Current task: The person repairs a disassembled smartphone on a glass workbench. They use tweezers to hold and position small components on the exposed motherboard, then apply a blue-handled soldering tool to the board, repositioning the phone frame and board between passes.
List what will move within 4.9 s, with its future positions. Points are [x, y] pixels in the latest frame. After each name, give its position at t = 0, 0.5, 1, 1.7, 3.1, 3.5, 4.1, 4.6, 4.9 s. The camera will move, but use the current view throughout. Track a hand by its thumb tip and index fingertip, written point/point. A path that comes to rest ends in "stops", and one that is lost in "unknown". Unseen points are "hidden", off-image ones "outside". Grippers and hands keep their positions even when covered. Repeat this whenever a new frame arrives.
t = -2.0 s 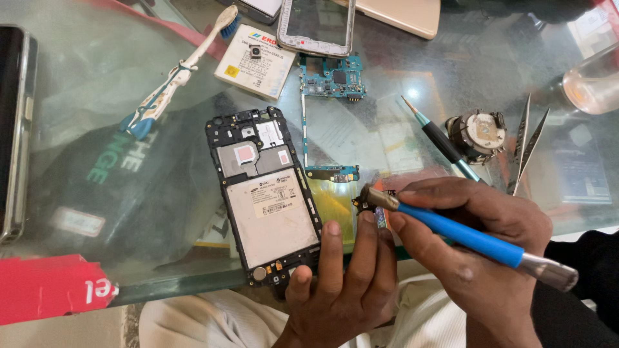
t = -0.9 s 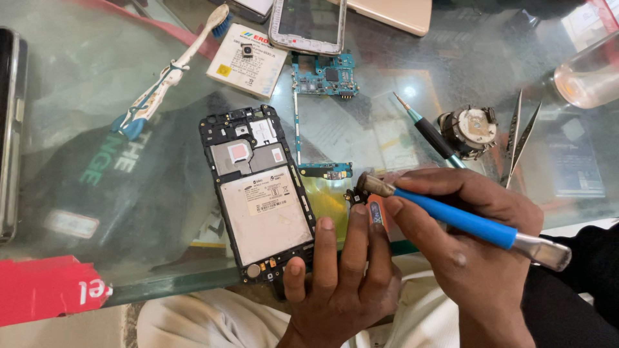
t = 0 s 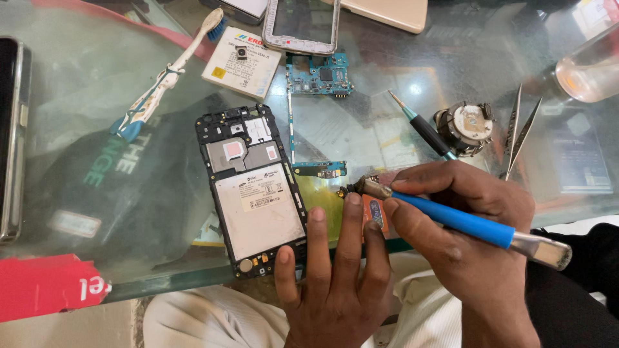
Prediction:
blue double-ended cleaning brush: [462, 221] [464, 224] [466, 232] [454, 229] [483, 232] [474, 229] [482, 238] [469, 243] [480, 239]
right hand: [396, 195]/[401, 187] [395, 194]/[404, 182] [394, 194]/[410, 180] [391, 197]/[406, 179] [419, 200]/[433, 187] [412, 193]/[423, 181] [415, 204]/[424, 194] [406, 212]/[416, 202] [402, 209]/[416, 197]

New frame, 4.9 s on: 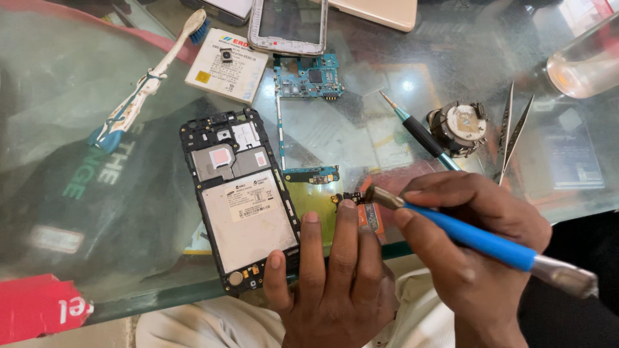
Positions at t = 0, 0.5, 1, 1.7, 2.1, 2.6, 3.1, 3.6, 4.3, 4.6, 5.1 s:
blue double-ended cleaning brush: [476, 239] [472, 246] [448, 231] [518, 216] [518, 219] [507, 226] [471, 204] [456, 185] [445, 203] [451, 247] [452, 241]
small black charging-port circuit board: [352, 198] [353, 200] [360, 178] [362, 179] [362, 181] [362, 183] [361, 185] [338, 171] [337, 162] [331, 166] [329, 164]
left hand: [364, 249]/[366, 231] [364, 259]/[368, 236] [369, 257]/[367, 238] [367, 231]/[365, 189] [381, 217]/[376, 209] [368, 191]/[384, 161] [359, 194]/[341, 190] [349, 203]/[332, 140] [337, 182]/[319, 151] [331, 185]/[313, 161] [322, 177]/[308, 168]
right hand: [397, 210]/[410, 198] [399, 211]/[410, 201] [384, 208]/[391, 192] [498, 187]/[477, 184] [494, 184]/[477, 175] [474, 197]/[446, 173] [393, 170]/[410, 156] [373, 159]/[387, 134] [387, 170]/[387, 144] [394, 192]/[420, 183] [400, 194]/[429, 186]

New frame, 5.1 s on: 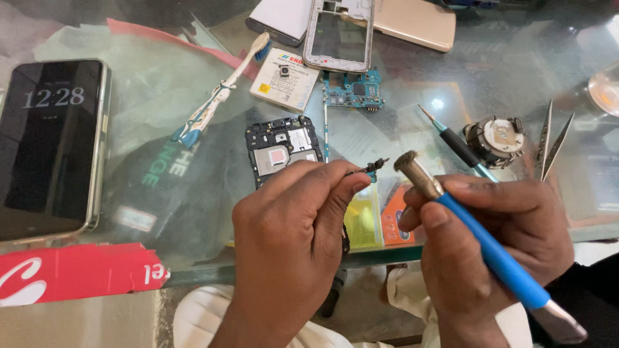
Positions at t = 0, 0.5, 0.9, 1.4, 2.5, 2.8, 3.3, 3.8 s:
blue double-ended cleaning brush: [486, 247] [467, 238] [475, 229] [463, 255] [446, 253] [467, 253] [476, 246] [459, 240]
small black charging-port circuit board: [368, 168] [367, 165] [364, 171] [362, 170] [358, 169] [361, 168] [358, 169] [356, 171]
left hand: [361, 180]/[348, 172] [355, 171]/[348, 172] [343, 173]/[342, 180] [344, 171]/[342, 178] [342, 171]/[340, 184] [341, 169]/[342, 178] [337, 166]/[338, 174] [335, 167]/[333, 180]
right hand: [436, 200]/[464, 194] [416, 193]/[447, 186] [427, 193]/[454, 187] [431, 235]/[451, 216] [415, 225]/[436, 223] [418, 212]/[442, 206] [419, 209]/[439, 190] [409, 217]/[430, 207]

